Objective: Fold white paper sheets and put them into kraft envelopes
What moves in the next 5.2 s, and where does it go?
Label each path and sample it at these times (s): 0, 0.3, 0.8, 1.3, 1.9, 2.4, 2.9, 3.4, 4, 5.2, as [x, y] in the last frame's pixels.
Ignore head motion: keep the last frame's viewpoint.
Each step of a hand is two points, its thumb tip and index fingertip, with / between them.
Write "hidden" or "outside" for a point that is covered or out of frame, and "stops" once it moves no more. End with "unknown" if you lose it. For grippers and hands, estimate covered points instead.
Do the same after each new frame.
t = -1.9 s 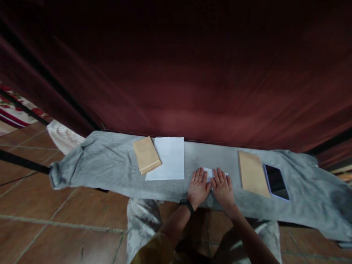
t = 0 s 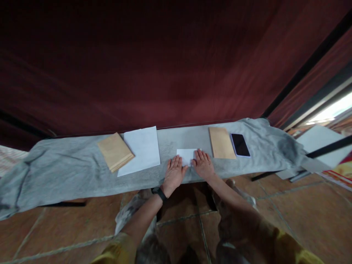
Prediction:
left hand: [185, 167]/[181, 159] [185, 156]/[185, 150] [183, 158]/[183, 151] [184, 163]/[181, 153] [184, 163]/[182, 153] [181, 163]/[180, 153] [181, 162]/[180, 153] [180, 163]/[180, 152] [178, 161]/[175, 152] [171, 154]/[169, 150]
right hand: [193, 161]/[196, 153] [194, 154]/[193, 150] [194, 150]/[193, 150] [187, 148]/[187, 148] [187, 149]/[187, 146] [183, 152]/[180, 150] [202, 124]/[200, 122] [184, 157]/[182, 149] [191, 160]/[195, 149] [180, 169]/[183, 156]

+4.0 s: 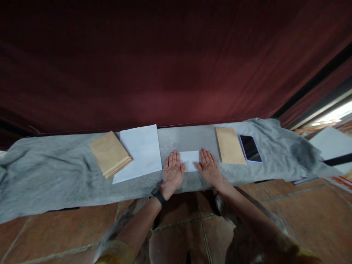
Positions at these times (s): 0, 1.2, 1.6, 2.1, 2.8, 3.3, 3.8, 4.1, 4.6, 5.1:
folded white paper: [190, 161] [188, 162] [193, 159] [189, 154] [192, 163] [187, 165] stops
left hand: [182, 165]/[178, 155] [174, 158]/[172, 153] [180, 156]/[182, 156] [182, 162]/[179, 152] [191, 167]/[191, 156] [187, 166]/[182, 155] [187, 167]/[178, 156] [187, 167]/[178, 155] [195, 169]/[193, 157] [177, 163]/[176, 155]
right hand: [196, 164]/[201, 152] [185, 175]/[188, 160] [186, 170]/[188, 158] [199, 154]/[198, 152] [199, 160]/[200, 153] [193, 165]/[196, 154] [200, 165]/[203, 153] [194, 170]/[195, 157] [197, 167]/[196, 157] [195, 166]/[194, 154]

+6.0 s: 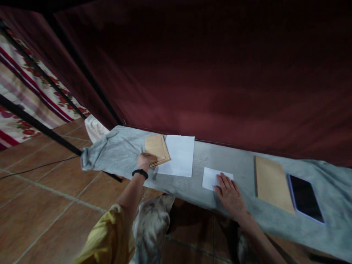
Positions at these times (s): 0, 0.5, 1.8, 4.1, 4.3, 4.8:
kraft envelope: [156, 149] [183, 148] [205, 159] [205, 181] [204, 182] [193, 170]
left hand: [154, 154]/[148, 155] [197, 158]/[191, 158] [210, 168]/[209, 168] [204, 194]/[214, 173] [204, 198]/[214, 174] [196, 178]/[199, 159]
right hand: [218, 188]/[218, 177] [214, 172]/[213, 165] [220, 168]/[217, 167] [220, 181]/[217, 178] unknown

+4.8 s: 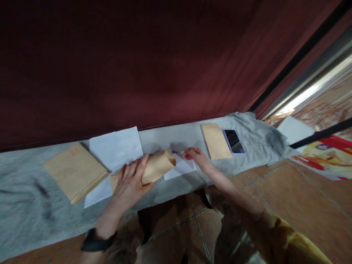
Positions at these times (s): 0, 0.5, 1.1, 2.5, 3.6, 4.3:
kraft envelope: [146, 172] [143, 171] [141, 172] [136, 171] [129, 174] [129, 174]
left hand: [152, 180]/[147, 156] [150, 178]/[145, 156] [149, 181]/[145, 156] [144, 173]/[150, 155] [185, 181]/[175, 164] [184, 171]/[182, 158]
right hand: [186, 152]/[182, 156] [209, 148]/[215, 145] [197, 151]/[197, 144] [171, 175]/[171, 161] [177, 170]/[171, 159] [187, 163]/[185, 154]

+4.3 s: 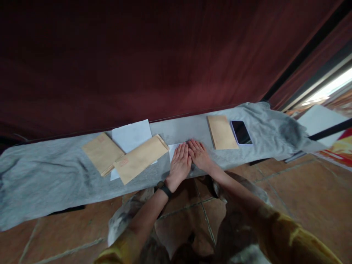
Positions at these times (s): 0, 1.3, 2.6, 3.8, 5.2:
folded white paper: [183, 152] [194, 142] [185, 158] stops
left hand: [188, 158]/[186, 146] [191, 148]/[189, 141] [185, 164]/[182, 153] [185, 169]/[175, 157] [182, 170]/[180, 157]
right hand: [191, 151]/[190, 143] [203, 134]/[197, 134] [187, 161]/[185, 152] [190, 158]/[190, 147] [180, 161]/[180, 151]

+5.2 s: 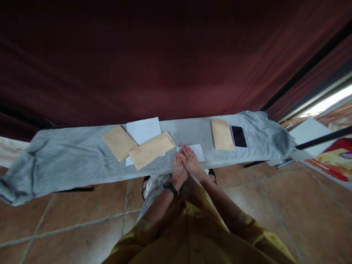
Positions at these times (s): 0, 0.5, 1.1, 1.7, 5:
kraft envelope: [152, 150] [152, 150] [152, 150] [152, 151] [166, 185]
left hand: [186, 163]/[185, 153] [184, 163]/[179, 153] [187, 161]/[183, 151] [173, 156]/[164, 141] [171, 195]/[172, 174]
right hand: [184, 156]/[184, 148] [198, 158]/[199, 149] [194, 155]/[196, 147] [189, 157]/[190, 149] unknown

